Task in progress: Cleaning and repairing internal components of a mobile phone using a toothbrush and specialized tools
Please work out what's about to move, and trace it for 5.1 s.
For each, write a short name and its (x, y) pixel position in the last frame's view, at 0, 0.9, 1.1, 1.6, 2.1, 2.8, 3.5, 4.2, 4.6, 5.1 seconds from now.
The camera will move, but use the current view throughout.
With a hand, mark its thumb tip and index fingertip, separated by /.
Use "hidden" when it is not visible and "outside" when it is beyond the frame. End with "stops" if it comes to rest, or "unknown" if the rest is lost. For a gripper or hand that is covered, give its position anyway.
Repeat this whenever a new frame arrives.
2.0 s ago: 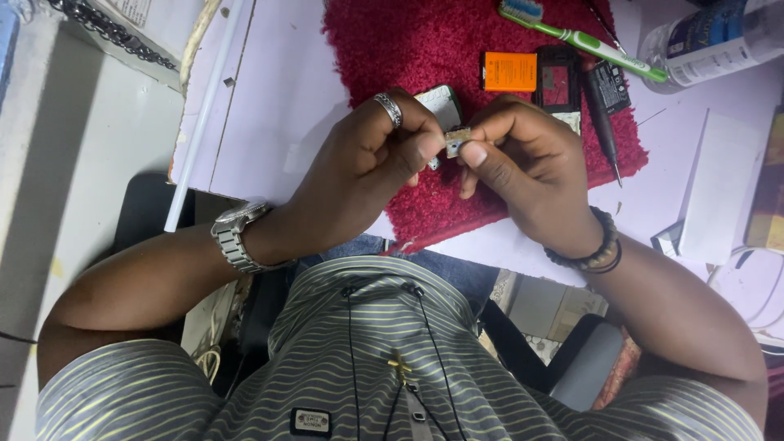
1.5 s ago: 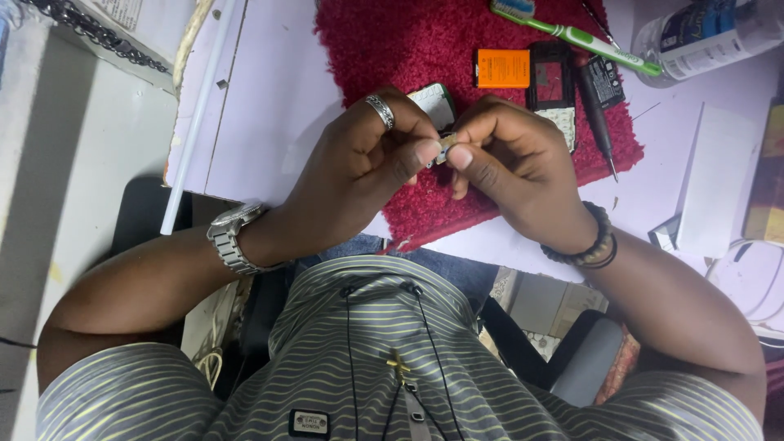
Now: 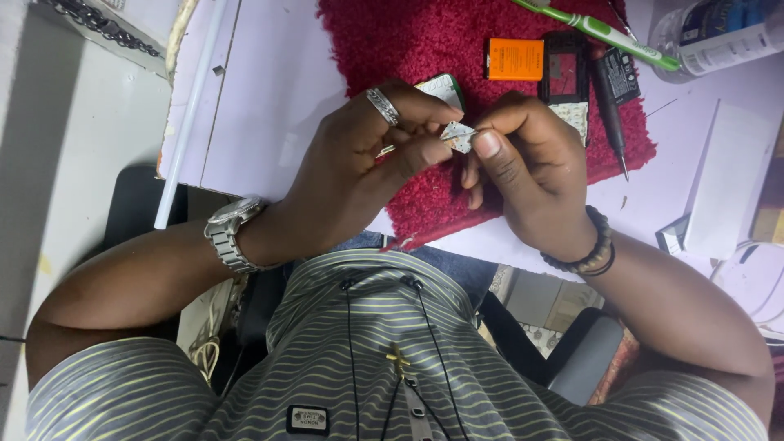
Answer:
small metallic sticker sheet: (457, 136) (459, 156) (458, 154) (453, 152) (458, 155) (451, 146) (456, 152) (453, 151) (456, 142) (455, 151)
left hand: (443, 149)/(451, 116) (438, 153)/(446, 155) (440, 148)/(443, 153) (429, 157)/(427, 146) (434, 163)/(438, 155) (435, 145)/(438, 138) (437, 153)/(436, 147) (433, 150)/(436, 138) (442, 171)/(443, 122) (440, 168)/(447, 128)
right hand: (486, 136)/(478, 147) (461, 163)/(463, 154) (465, 161)/(461, 153) (470, 165)/(459, 141) (460, 162)/(450, 161) (464, 157)/(460, 152) (463, 162)/(458, 162) (470, 171)/(456, 164) (472, 157)/(466, 155) (468, 164)/(462, 162)

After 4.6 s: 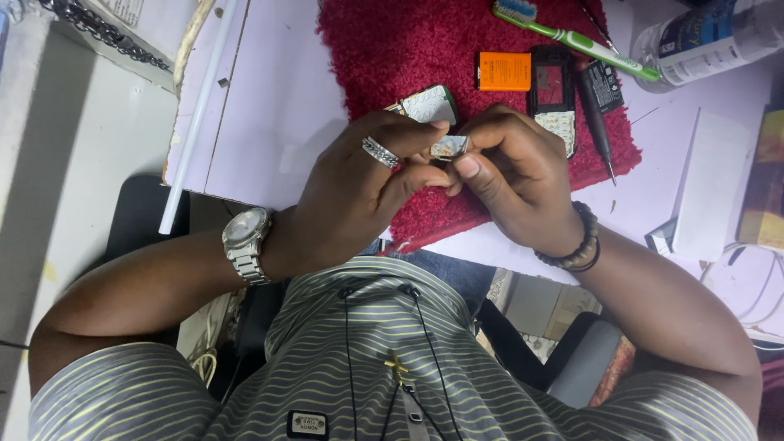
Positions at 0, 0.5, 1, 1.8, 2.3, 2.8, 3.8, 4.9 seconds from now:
small metallic sticker sheet: (448, 147) (447, 156) (450, 152) (457, 169) (461, 172) (460, 174) (456, 181) (455, 149)
left hand: (436, 175)/(436, 128) (434, 172)/(439, 134) (437, 153)/(445, 127) (440, 173)/(452, 171) (455, 191)/(465, 179) (455, 195)/(471, 187) (441, 158)/(446, 171) (422, 145)/(427, 148)
right hand: (463, 160)/(458, 160) (460, 167)/(454, 166) (459, 162)/(459, 164) (461, 176)/(468, 184) (467, 181)/(471, 184) (466, 176)/(473, 189) (462, 186)/(468, 201) (471, 160)/(478, 173)

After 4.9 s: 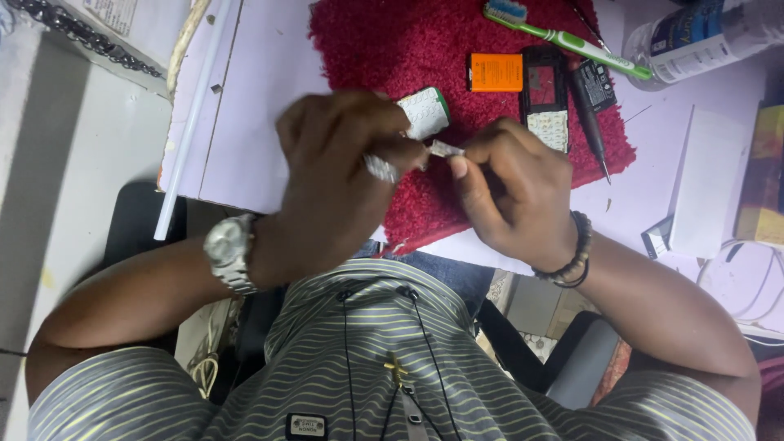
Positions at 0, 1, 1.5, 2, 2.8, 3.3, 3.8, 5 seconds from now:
small metallic sticker sheet: (445, 149) (447, 149) (452, 157) (461, 148) (463, 181) (467, 150) (470, 150) (471, 159)
left hand: (412, 146)/(416, 149) (423, 150)/(427, 125) (431, 154)/(435, 142) (424, 157)/(425, 163) (433, 186)/(430, 181) (429, 196)/(449, 170) (444, 219)/(457, 169) (437, 213)/(452, 186)
right hand: (460, 160)/(469, 173) (462, 158)/(468, 169) (467, 159)/(457, 176) (475, 150)/(475, 164) (475, 185)/(465, 191) (484, 156)/(478, 178) (482, 158)/(474, 169) (486, 159)/(478, 176)

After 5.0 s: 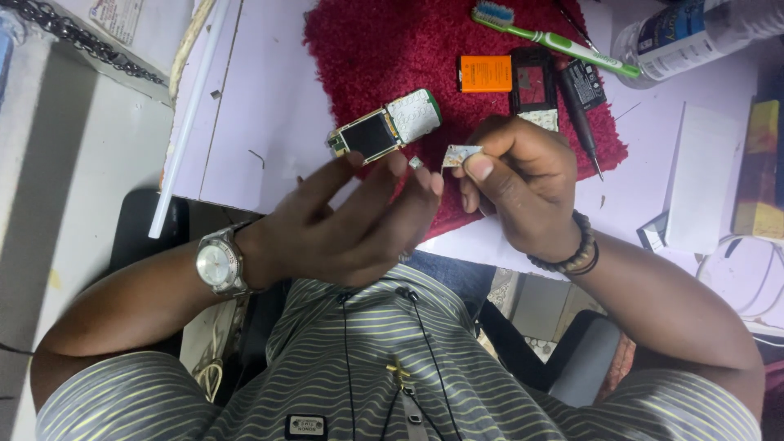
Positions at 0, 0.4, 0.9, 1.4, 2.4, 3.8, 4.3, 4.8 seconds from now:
small metallic sticker sheet: (459, 156) (441, 168) (453, 143) (432, 153) (420, 167) (416, 163) (448, 200) (451, 206)
left hand: (427, 207)/(440, 181) (438, 187)/(419, 162) (289, 124)/(290, 146) (415, 163)/(427, 146) (417, 177)/(418, 179) (427, 196)/(442, 190) (423, 220)/(447, 201) (448, 242)/(451, 204)
right hand: (474, 155)/(467, 172) (454, 171)/(456, 182) (465, 148)/(467, 166) (445, 158)/(448, 173) (427, 163)/(432, 183) (523, 78)/(573, 136) (594, 87)/(589, 102) (560, 55)/(584, 79)

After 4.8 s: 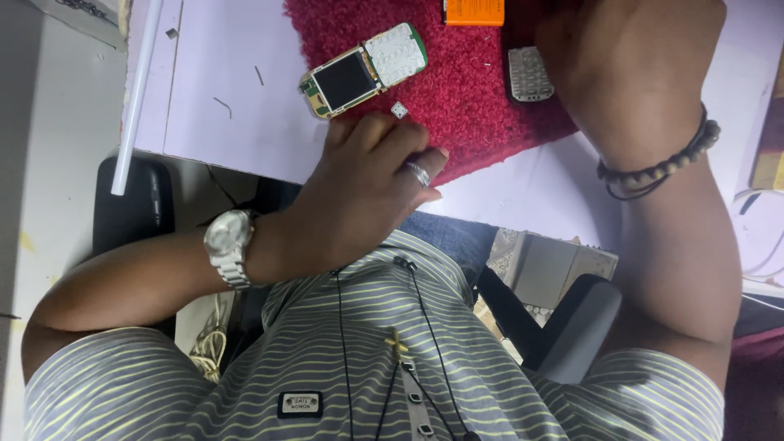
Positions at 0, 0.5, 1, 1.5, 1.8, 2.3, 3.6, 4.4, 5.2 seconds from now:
small metallic sticker sheet: (438, 159) (442, 165) (445, 171) (445, 175) (443, 171) (447, 195) (451, 202) (436, 208) (441, 207)
black screwdriver with red cap: hidden (529, 42) (512, 80) (522, 208) (484, 182) (475, 191) (491, 189) (466, 193) (471, 194)
red shaggy mat: (443, 55) (402, 50) (415, 74) (417, 84) stops
left hand: (436, 201)/(438, 157) (365, 168)/(372, 161) (438, 203)/(447, 183) (420, 218)/(430, 184) (402, 206)/(436, 181) (427, 216)/(435, 198) (446, 228)/(463, 208) (429, 221)/(427, 223) (433, 217)/(427, 221)
right hand: outside/(591, 11) outside (638, 17)/outside (687, 189)/(625, 201) (626, 171)/(585, 183) (610, 176)/(569, 189) (640, 182)/(594, 193) (605, 186)/(572, 207) (611, 187)/(574, 206)

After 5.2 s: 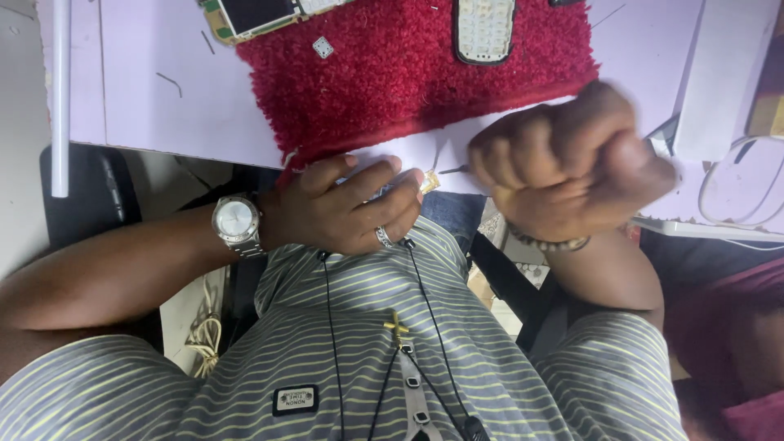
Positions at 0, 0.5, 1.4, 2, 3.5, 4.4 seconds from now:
black screwdriver with red cap: (463, 169) (480, 162) (449, 168) (462, 171) (526, 123) (525, 130)
left hand: (421, 192)/(415, 198) (426, 172)/(425, 166) (427, 168)/(409, 171) (427, 172)/(407, 171) (415, 204)/(415, 174) (413, 198)/(416, 175)
right hand: (625, 153)/(580, 175) (650, 137)/(595, 158) (579, 165)/(551, 185) (608, 134)/(566, 160) (454, 166)/(476, 140) (454, 166)/(474, 149)

